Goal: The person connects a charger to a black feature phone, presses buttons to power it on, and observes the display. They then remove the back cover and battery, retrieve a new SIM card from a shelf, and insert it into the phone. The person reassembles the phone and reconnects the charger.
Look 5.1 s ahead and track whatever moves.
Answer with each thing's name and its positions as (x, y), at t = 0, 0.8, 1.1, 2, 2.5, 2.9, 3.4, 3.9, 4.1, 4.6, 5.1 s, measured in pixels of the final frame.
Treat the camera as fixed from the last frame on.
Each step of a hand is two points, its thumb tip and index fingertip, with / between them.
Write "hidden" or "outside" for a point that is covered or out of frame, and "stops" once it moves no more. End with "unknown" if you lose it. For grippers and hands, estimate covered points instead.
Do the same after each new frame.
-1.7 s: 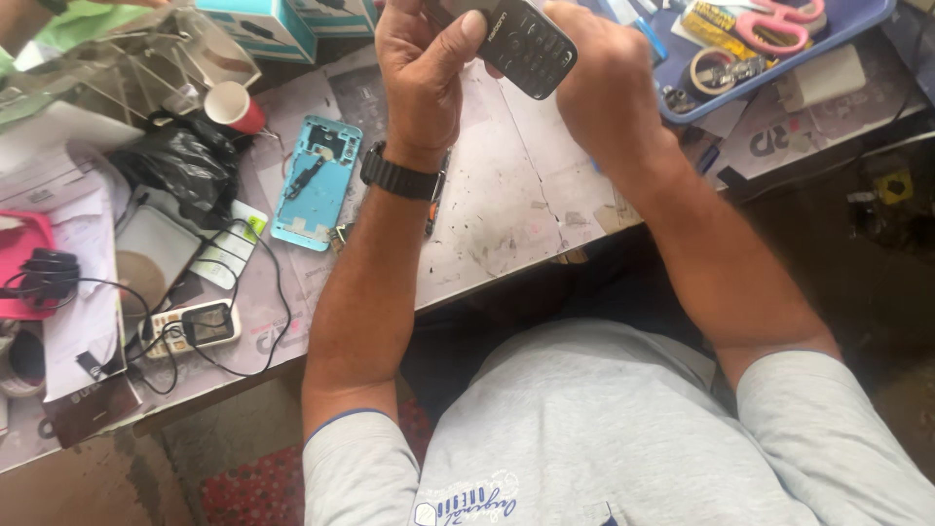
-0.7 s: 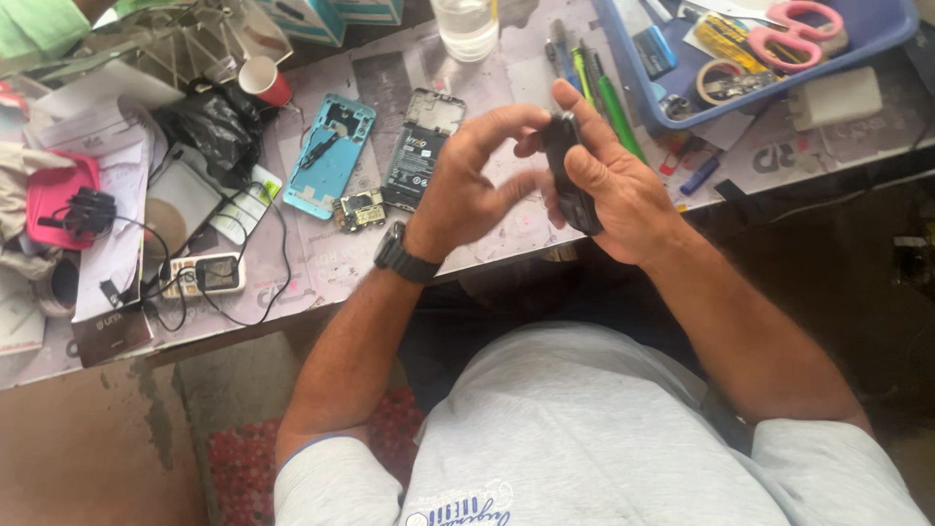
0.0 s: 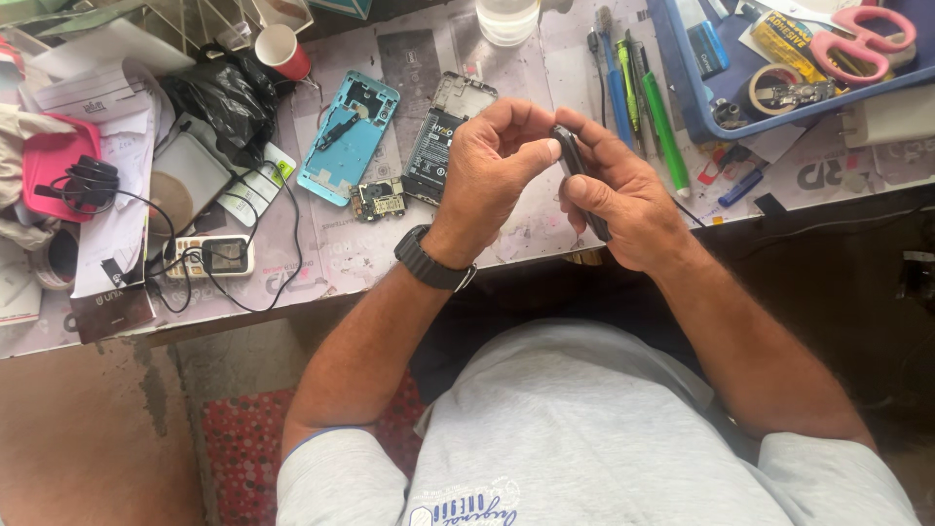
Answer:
black feature phone: (581, 178) (575, 173) (577, 173) (591, 243) (589, 244) (580, 233) (566, 219) (565, 205) (569, 200) (566, 196) (568, 167)
left hand: (555, 148)/(556, 126) (551, 155)/(557, 127) (550, 159)/(558, 130) (579, 249)/(562, 225) (566, 241)/(567, 209) (546, 210)/(548, 184) (538, 202)/(544, 169) (535, 197)/(553, 158) (531, 194)/(552, 154) (535, 186)/(556, 152) (560, 134)/(561, 113)
right hand: (575, 183)/(561, 117) (563, 198)/(568, 123) (564, 202)/(572, 127) (632, 262)/(598, 226) (624, 271)/(586, 222) (596, 242)/(566, 193) (576, 238)/(557, 186) (563, 237)/(564, 181) (557, 232)/(566, 175) (555, 224)/(564, 166) (562, 179)/(569, 127)

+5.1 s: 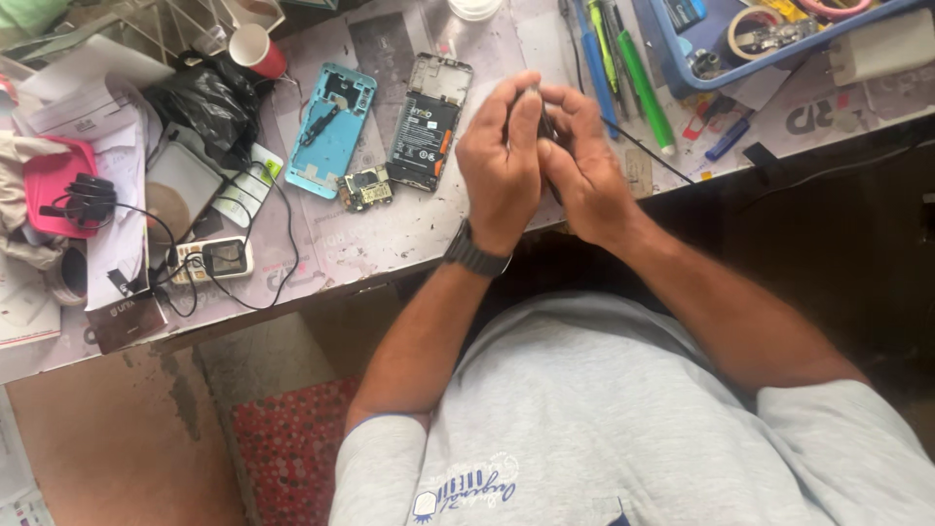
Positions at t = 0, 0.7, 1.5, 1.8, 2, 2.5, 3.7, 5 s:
black feature phone: (545, 134) (618, 88) (517, 124) (512, 128) (516, 127) (513, 131) (464, 152) (458, 158)
black battery with yellow sticker: hidden (613, 71) (514, 148) (514, 154) (516, 156) (518, 166) (564, 134) hidden
left hand: (533, 101)/(533, 79) (544, 46)/(537, 24) (484, 113)/(544, 127) (478, 124)/(538, 148) (490, 127)/(537, 149) (481, 128)/(531, 148) (457, 160)/(478, 139) (445, 166)/(473, 136)
right hand: (541, 147)/(543, 94) (661, 65)/(616, 30) (537, 140)/(541, 111) (530, 161)/(527, 128) (527, 161)/(526, 135) (520, 181)/(543, 158) (579, 106)/(560, 105) (704, 425)/(658, 430)

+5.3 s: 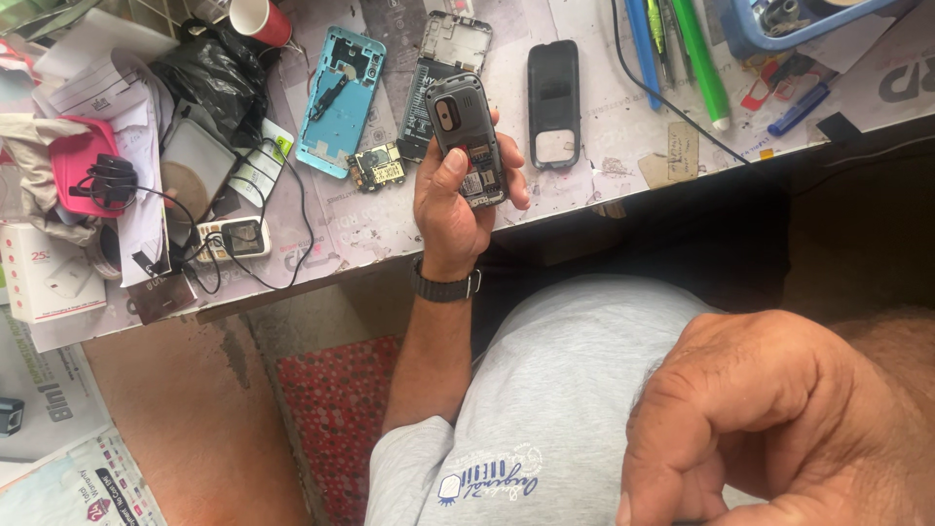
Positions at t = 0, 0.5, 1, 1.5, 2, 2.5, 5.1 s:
black feature phone: (469, 142) (476, 138) (550, 97) (571, 102) (577, 85) (567, 97) hidden
black battery with yellow sticker: hidden (586, 117) (621, 77) stops
left hand: (454, 152)/(487, 114) (462, 153)/(493, 120) (525, 127)/(501, 89) (524, 113)/(503, 60) (525, 94)/(500, 37) (497, 79)/(486, 33) unknown
right hand: (710, 522)/(666, 509) (584, 91)/(582, 75) (631, 106)/(636, 87) (601, 115)/(615, 98) (591, 90)/(597, 73) (549, 96)/(549, 65) unknown

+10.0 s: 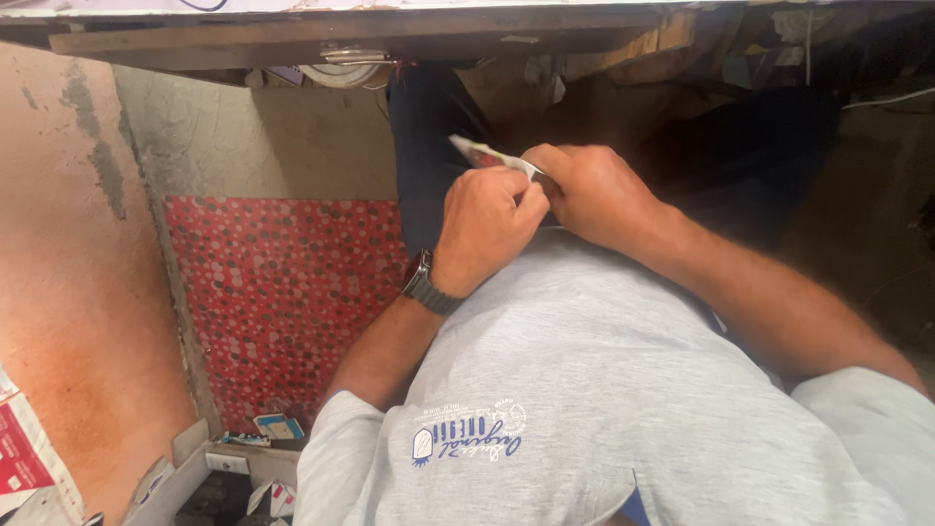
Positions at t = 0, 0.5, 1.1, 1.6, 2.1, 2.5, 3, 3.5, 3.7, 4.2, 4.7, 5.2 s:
white and green Target pouch: (497, 159) (469, 129) (463, 111) (487, 81) (496, 95) (507, 100) (502, 104) (510, 108) (502, 98) (432, 72) outside outside
red battery: hidden (429, 131) (456, 126) (500, 91) (508, 105) (512, 100) (518, 107) (524, 114) (571, 67) (543, 78) (552, 127) (643, 99)
left hand: (536, 186)/(519, 209) (482, 229)/(453, 87) (422, 171)/(411, 37) (421, 88)/(461, 14) (449, 98)/(486, 53) (454, 108)/(488, 68) (470, 109)/(499, 80) (475, 109)/(511, 81) (459, 106)/(496, 76) (418, 88)/(398, 26) outside outside
right hand: (539, 188)/(534, 174) (516, 137)/(492, 114) (535, 132)/(561, 133) (544, 124)/(537, 86) (540, 132)/(537, 98) (566, 124)/(573, 119) (542, 118)/(547, 111) (551, 106)/(555, 106) (595, 65)/(607, 66) (583, 64)/(574, 73) (578, 105)/(571, 84) (674, 93)/(686, 82)

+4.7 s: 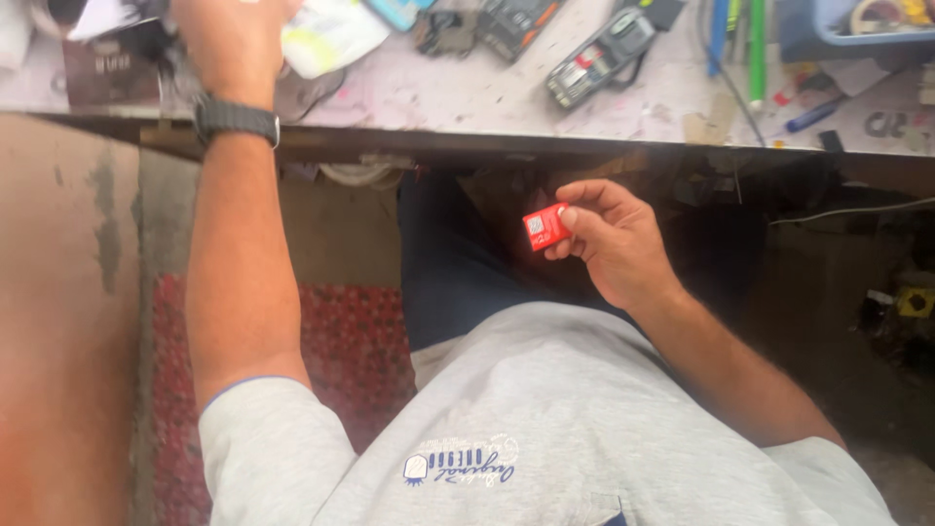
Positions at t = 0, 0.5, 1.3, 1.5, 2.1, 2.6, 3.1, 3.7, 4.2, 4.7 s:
black feature phone: (602, 58) (627, 40) (631, 74) (620, 132) (621, 166) (626, 171) (657, 178) (656, 195) (580, 210) (563, 188)
white and green Target pouch: (333, 32) (313, 36) stops
red battery: (548, 226) (617, 209) (650, 200) (683, 201) (619, 199) (604, 198) (610, 218) (598, 224) hidden hidden
black charger cable: (723, 76) (723, 76) (723, 76) (723, 76) (723, 76) (723, 76) (723, 76) (723, 76) (728, 83) (734, 92)
left hand: outside (586, 83)/(560, 24) (581, 65)/(606, 56) (584, 111)/(620, 116) (573, 132)/(633, 146) (581, 139)/(641, 158) (632, 184)/(643, 177) (609, 198)/(628, 180) (545, 200)/(583, 191) (551, 203)/(547, 152)
right hand: (568, 211)/(562, 196) (641, 206)/(648, 199) (665, 183)/(658, 169) (715, 220)/(710, 210) (642, 200)/(646, 174) (618, 195)/(632, 179) (640, 192)/(671, 189) (833, 195)/(854, 195) unknown

